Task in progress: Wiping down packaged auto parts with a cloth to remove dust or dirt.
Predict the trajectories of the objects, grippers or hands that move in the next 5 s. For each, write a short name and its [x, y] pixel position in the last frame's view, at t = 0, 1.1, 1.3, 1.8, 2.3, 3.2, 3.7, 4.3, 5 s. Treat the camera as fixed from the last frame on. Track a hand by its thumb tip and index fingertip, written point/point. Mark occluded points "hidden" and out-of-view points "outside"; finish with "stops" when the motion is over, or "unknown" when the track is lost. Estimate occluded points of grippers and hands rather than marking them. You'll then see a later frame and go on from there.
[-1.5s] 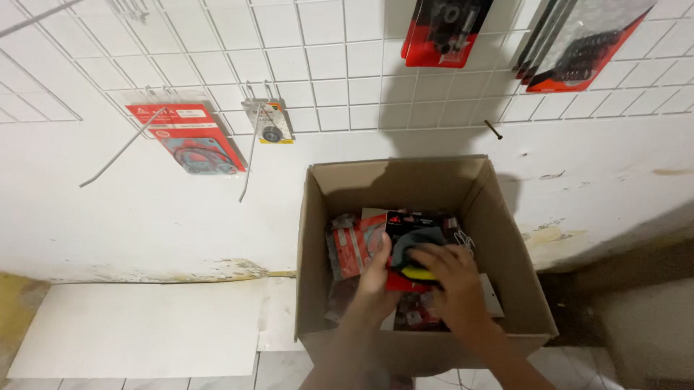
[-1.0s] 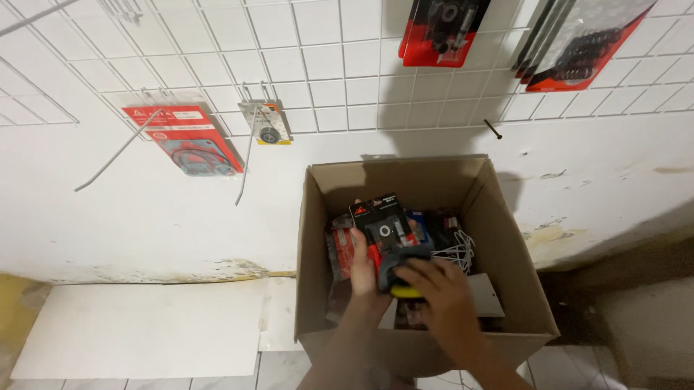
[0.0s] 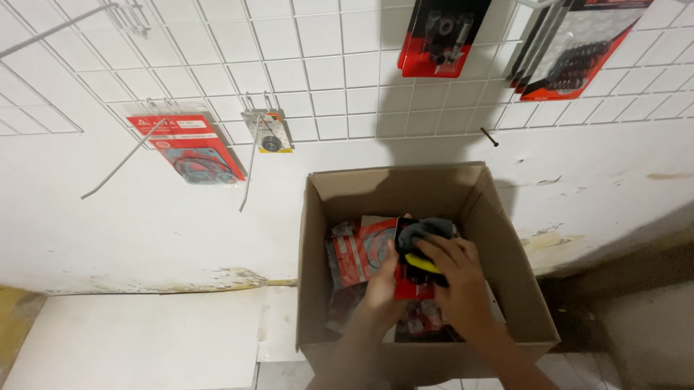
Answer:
grey and yellow cloth: [425, 247] [439, 235] [415, 253] [475, 228] [409, 243] [391, 243] [374, 281] [388, 248] [377, 285]
red and black parts pack with white back: [416, 263] [432, 214] [424, 214] [437, 230] [403, 273] [395, 277] [398, 255] [394, 274] [396, 257]
left hand: [386, 245]/[419, 238] [441, 214]/[444, 191] [433, 211]/[432, 198] [416, 212]/[400, 199] [382, 238]/[422, 230] [373, 251]/[402, 247] [374, 245]/[403, 235] [375, 254]/[401, 236] [362, 236]/[395, 217]
right hand: [438, 283]/[418, 243] [454, 251]/[442, 210] [440, 279]/[409, 236] [448, 225]/[463, 222] [402, 266]/[410, 223] [398, 266]/[388, 235] [369, 308]/[372, 271] [386, 273]/[386, 238] [380, 315]/[370, 279]

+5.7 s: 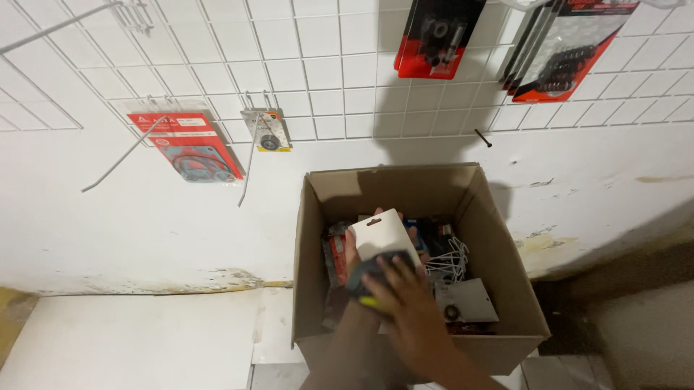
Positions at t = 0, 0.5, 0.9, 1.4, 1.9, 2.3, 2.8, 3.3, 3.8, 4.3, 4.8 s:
grey and yellow cloth: [377, 282] [374, 286] [371, 269] [399, 226] [395, 240] [396, 224] [394, 248] [379, 288] [376, 291] [391, 260] [375, 233]
red and black parts pack with white back: [387, 248] [388, 251] [390, 248] [390, 262] [388, 262] [393, 261] [386, 258] [383, 251] [382, 251] [382, 251] [388, 268]
left hand: [347, 232]/[379, 209] [339, 237]/[386, 211] [363, 241]/[390, 226] [353, 240]/[393, 234] [357, 239]/[393, 227] [363, 237]/[400, 232] [355, 235]/[389, 217] [344, 236]/[377, 212] [342, 236]/[375, 213] [345, 234]/[382, 210] [349, 239]/[383, 215]
right hand: [376, 313]/[366, 280] [383, 319]/[364, 285] [371, 292]/[368, 261] [401, 254]/[402, 216] [400, 266]/[398, 226] [404, 249]/[400, 211] [394, 274]/[388, 249] [398, 320]/[374, 285] [393, 321]/[368, 289] [413, 292]/[388, 252] [385, 258]/[373, 223]

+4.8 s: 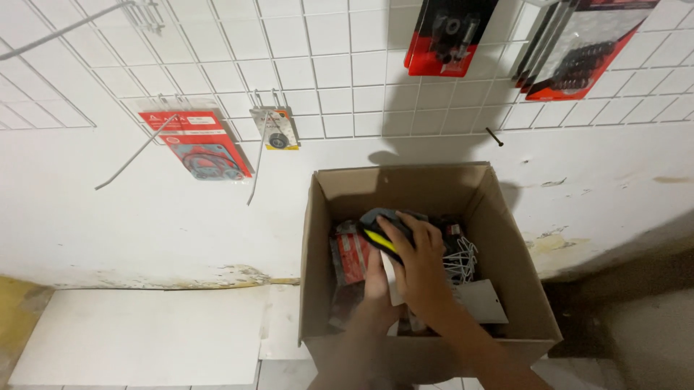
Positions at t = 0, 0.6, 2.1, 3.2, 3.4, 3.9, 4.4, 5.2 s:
grey and yellow cloth: [383, 232] [379, 247] [384, 277] [404, 222] [432, 223] [403, 251] [424, 243] [413, 225]
red and black parts pack with white back: [396, 266] [400, 243] [397, 250] [411, 207] [411, 219] [409, 230] [402, 245] [413, 257]
left hand: [356, 237]/[391, 213] [364, 238]/[396, 225] [375, 227]/[407, 214] [382, 189]/[415, 199] [390, 189]/[419, 202] [378, 233]/[401, 242] [376, 238]/[406, 229] [388, 239]/[415, 234]
right hand: [392, 257]/[381, 221] [375, 268]/[375, 237] [391, 306]/[375, 275] [405, 246]/[398, 210] [435, 238]/[440, 204] [412, 282]/[410, 245] [435, 274]/[433, 240] [434, 241]/[413, 221]

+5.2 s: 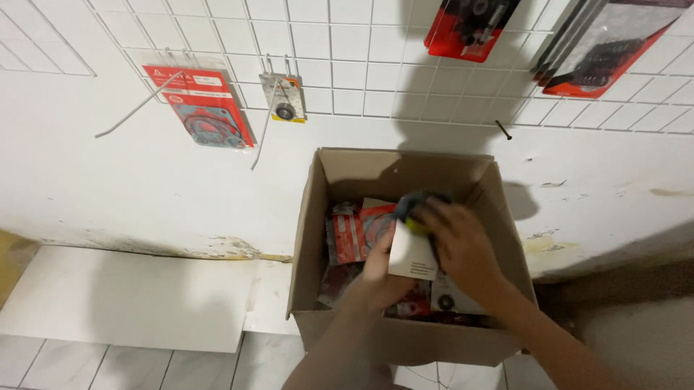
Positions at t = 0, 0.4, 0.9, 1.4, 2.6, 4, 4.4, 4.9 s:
grey and yellow cloth: [419, 212] [424, 209] [408, 227] [402, 238] [400, 265] [434, 214] [428, 206] [415, 225]
left hand: [391, 224]/[419, 222] [391, 223]/[414, 223] [397, 223]/[419, 222] [392, 221]/[416, 227] [382, 212]/[403, 227] [407, 233]/[422, 224] [391, 214]/[420, 219] [390, 222]/[421, 222]
right hand: [438, 230]/[419, 208] [442, 225]/[419, 201] [424, 258]/[410, 227] [427, 260]/[401, 236] [421, 286]/[400, 267] [449, 246]/[441, 208] [437, 229]/[431, 193] [423, 264]/[420, 223]

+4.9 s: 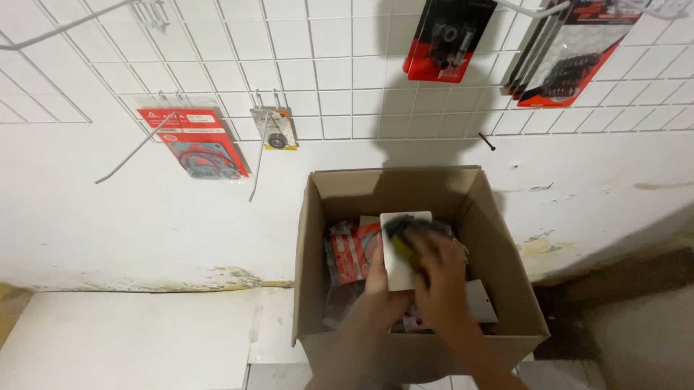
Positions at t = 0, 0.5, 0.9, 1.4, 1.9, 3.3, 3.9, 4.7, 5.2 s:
grey and yellow cloth: [406, 238] [397, 273] [388, 254] [404, 260] [420, 229] [423, 223] [437, 216] [415, 230] [425, 225]
red and black parts pack with white back: [404, 251] [406, 246] [405, 247] [400, 246] [405, 251] [426, 236] [416, 239] [418, 250] [418, 243]
left hand: [382, 237]/[411, 235] [379, 243]/[395, 237] [396, 247]/[413, 240] [386, 249]/[389, 239] [391, 249]/[405, 240] [416, 262]/[405, 235] [411, 258]/[402, 235] [425, 265]/[410, 240] [419, 256]/[395, 239]
right hand: [417, 276]/[410, 236] [418, 307]/[396, 274] [405, 286]/[389, 254] [422, 299]/[409, 261] [428, 260]/[425, 222] [427, 255]/[419, 220] [450, 244]/[435, 214] [440, 251]/[409, 226] [454, 245]/[423, 220]

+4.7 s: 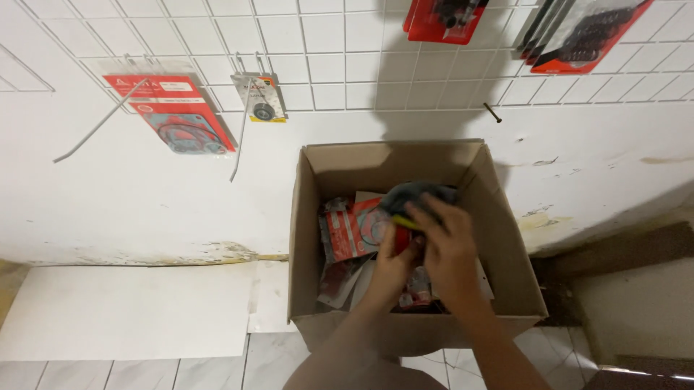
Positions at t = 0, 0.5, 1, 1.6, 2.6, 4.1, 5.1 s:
grey and yellow cloth: [412, 206] [423, 200] [424, 210] [438, 189] [431, 219] [416, 225] [418, 241]
red and black parts pack with white back: [415, 225] [415, 218] [417, 214] [424, 218] [400, 203] [403, 226] [390, 219]
left hand: [422, 241]/[407, 215] [416, 232]/[391, 213] [420, 239]/[406, 210] [422, 241]/[409, 208] [399, 234]/[382, 205] [363, 206]/[417, 197] [348, 199]/[376, 177]
right hand: [438, 228]/[406, 202] [453, 222]/[421, 195] [455, 234]/[417, 213] [468, 210]/[440, 180] [461, 254]/[436, 217] [439, 252]/[417, 226] [435, 277]/[415, 258]

